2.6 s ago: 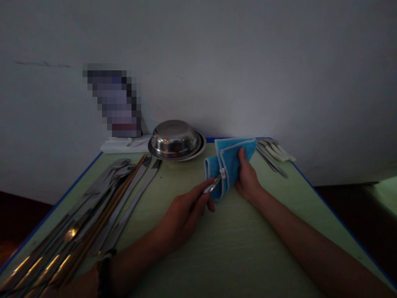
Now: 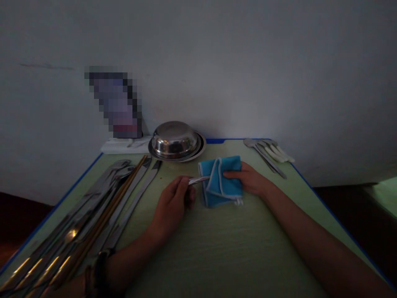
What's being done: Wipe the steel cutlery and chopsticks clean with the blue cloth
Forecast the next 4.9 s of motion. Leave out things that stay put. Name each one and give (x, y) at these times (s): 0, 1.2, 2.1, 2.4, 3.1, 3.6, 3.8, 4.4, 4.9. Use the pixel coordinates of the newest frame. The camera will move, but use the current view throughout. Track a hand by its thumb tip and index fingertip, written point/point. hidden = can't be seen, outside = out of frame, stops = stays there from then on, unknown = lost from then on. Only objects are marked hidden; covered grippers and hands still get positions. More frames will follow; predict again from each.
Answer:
blue cloth with white trim: (221, 180) (230, 158) (219, 168) (234, 201) (270, 195) (241, 209) (252, 201) (241, 208) (226, 202)
steel spoon: (207, 178) (220, 178) (222, 161) (213, 183) (219, 184) (217, 193) (219, 189) (218, 194) (225, 193)
left hand: (190, 177)/(193, 191) (208, 199)/(210, 209) (208, 198)/(203, 209) (196, 191)/(195, 200) (197, 193)/(193, 204) (205, 201)/(200, 211) (199, 195)/(193, 207) (207, 201)/(204, 212) (205, 196)/(201, 208)
right hand: (223, 175)/(218, 170) (233, 146)/(231, 144) (225, 153)/(220, 160) (221, 196)/(229, 203) (258, 189)/(263, 193) (223, 201)/(232, 205) (237, 197)/(245, 201) (227, 201)/(234, 205) (213, 193)/(220, 197)

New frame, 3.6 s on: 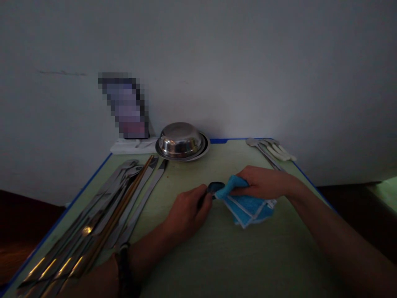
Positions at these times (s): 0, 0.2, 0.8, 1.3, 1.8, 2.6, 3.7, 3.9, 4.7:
blue cloth with white trim: (246, 203) (257, 196) (246, 203) (232, 197) (222, 166) (255, 197) (216, 128) (213, 130) (222, 139)
steel spoon: (223, 189) (225, 185) (224, 190) (231, 189) (220, 186) (228, 195) (207, 150) (200, 150) (194, 152)
left hand: (212, 196)/(208, 206) (206, 191)/(201, 202) (214, 197)/(211, 207) (212, 192)/(208, 203) (218, 200)/(213, 208) (218, 199)/(210, 216) (205, 157)/(199, 174) (199, 158)/(197, 170) (182, 158)/(183, 169)
right hand: (229, 196)/(237, 200) (243, 192)/(250, 197) (233, 196)/(239, 200) (220, 188)/(226, 193) (229, 154)/(226, 154) (245, 196)/(237, 193) (223, 111)/(218, 112) (216, 119)/(212, 119) (220, 135)/(217, 139)

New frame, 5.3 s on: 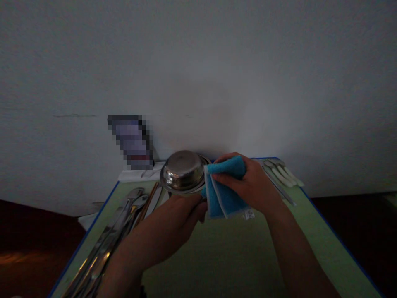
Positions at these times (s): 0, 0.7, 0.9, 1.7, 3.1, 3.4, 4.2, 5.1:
blue cloth with white trim: (225, 189) (232, 184) (230, 175) (224, 195) (225, 181) (235, 213) (238, 191) (219, 168)
steel spoon: (204, 190) (209, 188) (207, 185) (197, 191) (203, 187) (209, 201) (211, 193) (211, 189)
left hand: (206, 205)/(207, 215) (207, 195)/(206, 205) (207, 193)/(207, 201) (186, 198)/(187, 202) (198, 193)/(193, 207) (197, 204)/(189, 216) (199, 199)/(194, 210) (209, 184)/(206, 197)
right hand: (217, 175)/(218, 163) (230, 174)/(231, 179) (228, 166)/(226, 171) (222, 190)/(218, 191) (221, 173)/(220, 173) (228, 202)/(227, 205) (233, 184)/(229, 181) (228, 158)/(220, 160)

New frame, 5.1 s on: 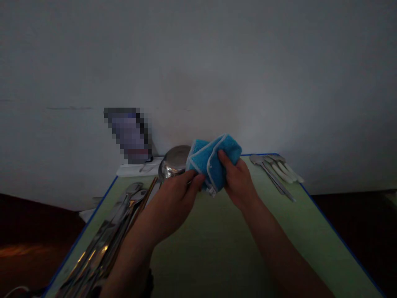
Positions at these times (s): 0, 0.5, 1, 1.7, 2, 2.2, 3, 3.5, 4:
blue cloth with white trim: (213, 162) (231, 179) (225, 179) (241, 198) (231, 199) (232, 197) (229, 195) (218, 160) (218, 155)
steel spoon: (204, 182) (204, 180) (203, 178) (210, 186) (209, 191) (207, 189) (207, 187) (211, 188) (216, 186)
left hand: (202, 177)/(199, 190) (198, 188)/(193, 199) (194, 184)/(190, 196) (195, 193)/(190, 203) (200, 195)/(195, 205) (197, 193)/(191, 203) (197, 191)/(191, 203) (213, 194)/(212, 203) (216, 195)/(207, 211)
right hand: (221, 152)/(214, 155) (224, 175)/(224, 164) (237, 150)/(221, 162) (233, 191)/(222, 178) (223, 193)/(215, 186) (223, 187)/(218, 178) (221, 190)/(219, 184) (231, 143)/(224, 145) (233, 142)/(224, 141)

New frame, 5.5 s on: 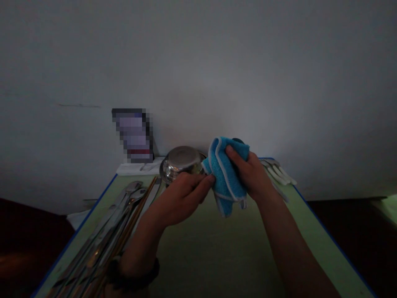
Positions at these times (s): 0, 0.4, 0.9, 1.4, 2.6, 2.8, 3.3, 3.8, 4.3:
blue cloth with white trim: (227, 172) (224, 184) (220, 176) (227, 194) (233, 207) (230, 207) (223, 170) (231, 156) (225, 169)
steel spoon: (225, 157) (224, 174) (218, 164) (203, 185) (206, 190) (205, 190) (209, 187) (213, 184) (233, 164)
left hand: (215, 180)/(200, 203) (217, 200)/(207, 223) (206, 181)/(196, 199) (198, 189)/(186, 206) (197, 190)/(185, 207) (197, 190)/(185, 208) (205, 178)/(195, 197) (205, 197)/(206, 215) (199, 186)/(198, 202)
right hand: (229, 151)/(224, 159) (224, 169)/(222, 171) (225, 155)/(220, 161) (220, 180)/(217, 181) (224, 191)/(222, 192) (219, 192)/(219, 192) (227, 152)/(227, 162) (244, 142)/(235, 145) (229, 148)/(225, 160)

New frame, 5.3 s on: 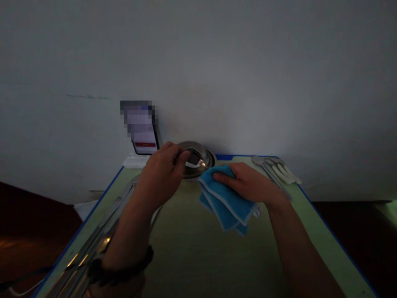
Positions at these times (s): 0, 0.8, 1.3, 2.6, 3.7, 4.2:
blue cloth with white trim: (226, 199) (221, 222) stops
steel spoon: (202, 161) (187, 160) (237, 182) (254, 169) (250, 176) (250, 176)
left hand: (191, 154)/(190, 161) (164, 143)/(167, 148) (227, 168)/(227, 168) (233, 206)/(228, 203) (137, 202)/(135, 198) (130, 195)/(130, 191)
right hand: (214, 176)/(224, 187) (217, 215)/(217, 205) (245, 189)/(227, 188) (255, 176)/(254, 169) (210, 190)/(210, 190) (211, 189)/(210, 190)

